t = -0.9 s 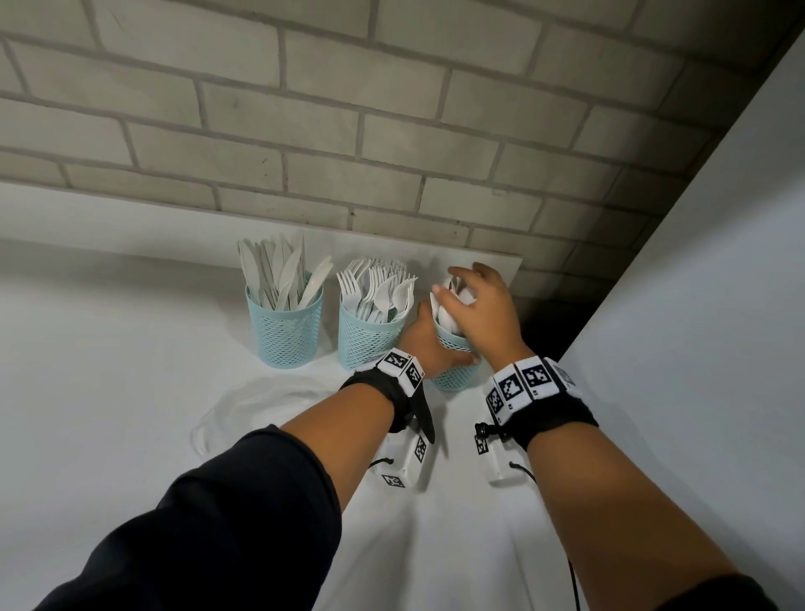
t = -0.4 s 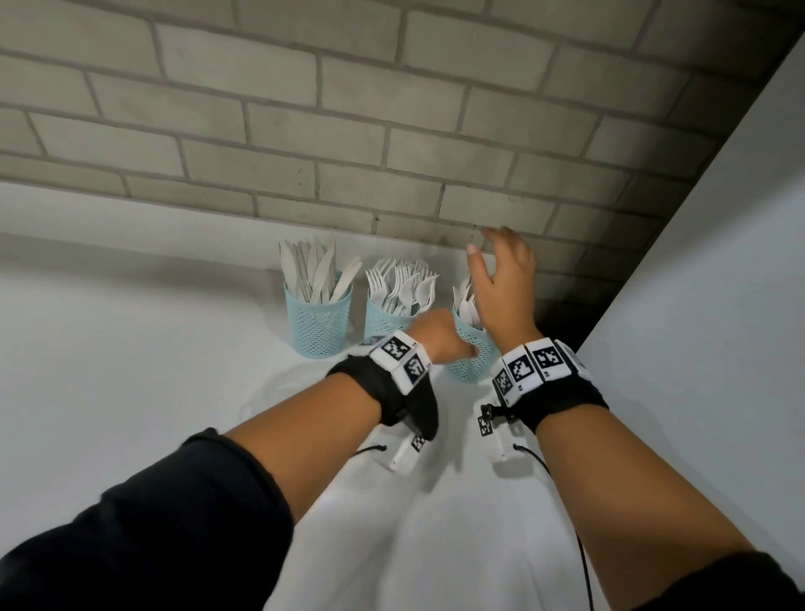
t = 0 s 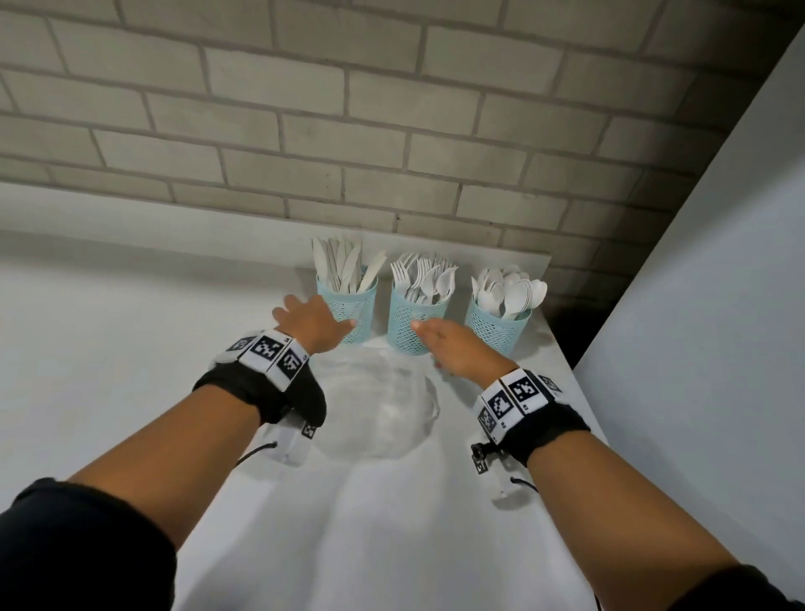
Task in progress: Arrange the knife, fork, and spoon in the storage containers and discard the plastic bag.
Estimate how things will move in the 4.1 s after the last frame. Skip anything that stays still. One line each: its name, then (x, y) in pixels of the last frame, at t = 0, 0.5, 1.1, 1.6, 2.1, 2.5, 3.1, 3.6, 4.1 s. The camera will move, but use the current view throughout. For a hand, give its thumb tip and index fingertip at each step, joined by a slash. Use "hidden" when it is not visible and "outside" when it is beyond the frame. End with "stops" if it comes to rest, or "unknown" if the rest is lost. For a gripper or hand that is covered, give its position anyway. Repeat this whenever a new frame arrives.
clear plastic bag: (371, 403) (383, 393) (385, 377) (422, 351) (426, 375) (428, 373) (431, 370) (432, 379) hidden
left hand: (353, 319)/(317, 310) (379, 310)/(345, 327) (364, 330)/(343, 322) (419, 307)/(407, 327) (423, 308)/(420, 311) (420, 308)/(421, 329) (417, 314)/(408, 335) (420, 321)/(405, 325) (429, 332)/(423, 355)
right hand: (412, 319)/(416, 340) (382, 312)/(373, 342) (422, 319)/(416, 339) (461, 302)/(407, 318) (442, 304)/(397, 328) (430, 307)/(402, 330) (430, 316)/(402, 329) (425, 330)/(406, 333) (474, 298)/(456, 340)

